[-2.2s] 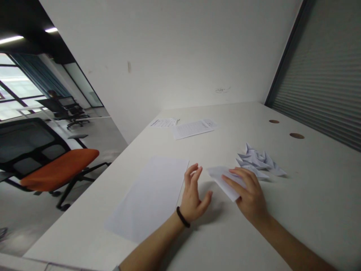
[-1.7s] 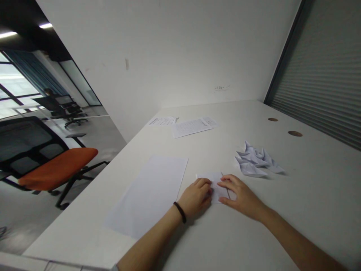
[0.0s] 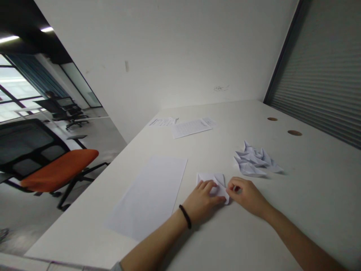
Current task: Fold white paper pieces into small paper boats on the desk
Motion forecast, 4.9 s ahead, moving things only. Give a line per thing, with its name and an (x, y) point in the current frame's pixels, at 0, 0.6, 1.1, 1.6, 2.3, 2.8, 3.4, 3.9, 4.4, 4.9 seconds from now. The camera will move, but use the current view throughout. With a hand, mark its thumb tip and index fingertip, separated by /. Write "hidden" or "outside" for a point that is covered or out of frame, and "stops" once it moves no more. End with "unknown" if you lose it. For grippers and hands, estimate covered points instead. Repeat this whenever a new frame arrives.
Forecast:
folded white paper: (215, 187) (215, 190) (215, 190) (217, 191) (216, 191) (217, 190) (217, 192) (218, 192) (217, 192) (221, 192)
left hand: (218, 204)/(226, 201) (223, 213)/(216, 181) (221, 211)/(214, 184) (213, 205)/(218, 190) (207, 193)/(208, 188) (201, 191)/(201, 189) (200, 186)/(199, 188) (201, 184)/(197, 188) (200, 187)/(194, 190) (212, 201)/(220, 185)
right hand: (227, 189)/(230, 195) (218, 210)/(210, 187) (219, 201)/(214, 180) (223, 198)/(219, 192) (226, 186)/(227, 190) (231, 189)/(229, 191) (227, 185)/(230, 191) (227, 184)/(232, 190) (226, 183)/(230, 189) (226, 182)/(230, 188)

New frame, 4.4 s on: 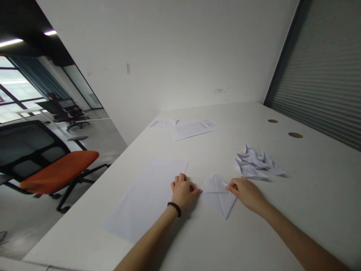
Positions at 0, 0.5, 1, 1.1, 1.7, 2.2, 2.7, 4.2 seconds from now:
folded white paper: (218, 195) (222, 195) (223, 196) (223, 196) (221, 196) (220, 194) (221, 188) (219, 186)
left hand: (201, 190)/(195, 193) (214, 204)/(221, 188) (227, 215)/(223, 190) (227, 215)/(223, 191) (227, 214)/(223, 190) (220, 218)/(210, 191) (213, 189)/(210, 174) (207, 188)/(204, 192)
right hand: (227, 185)/(231, 192) (227, 184)/(231, 190) (227, 184)/(230, 190) (227, 184)/(231, 190) (227, 202)/(221, 185) (232, 198)/(231, 187) (231, 184)/(229, 181) (232, 187)/(236, 193)

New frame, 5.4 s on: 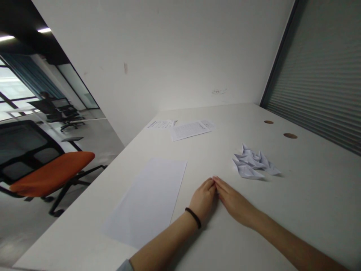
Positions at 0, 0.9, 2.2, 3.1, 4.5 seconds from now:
folded white paper: (216, 188) (213, 186) (215, 196) stops
left hand: (215, 193)/(221, 184) (206, 193)/(209, 182) (203, 199)/(216, 190) (214, 210)/(216, 194) (204, 194)/(202, 192)
right hand: (220, 196)/(212, 182) (215, 192)/(217, 188) (225, 192)/(212, 188) (221, 206)/(215, 195) (223, 189)/(224, 195)

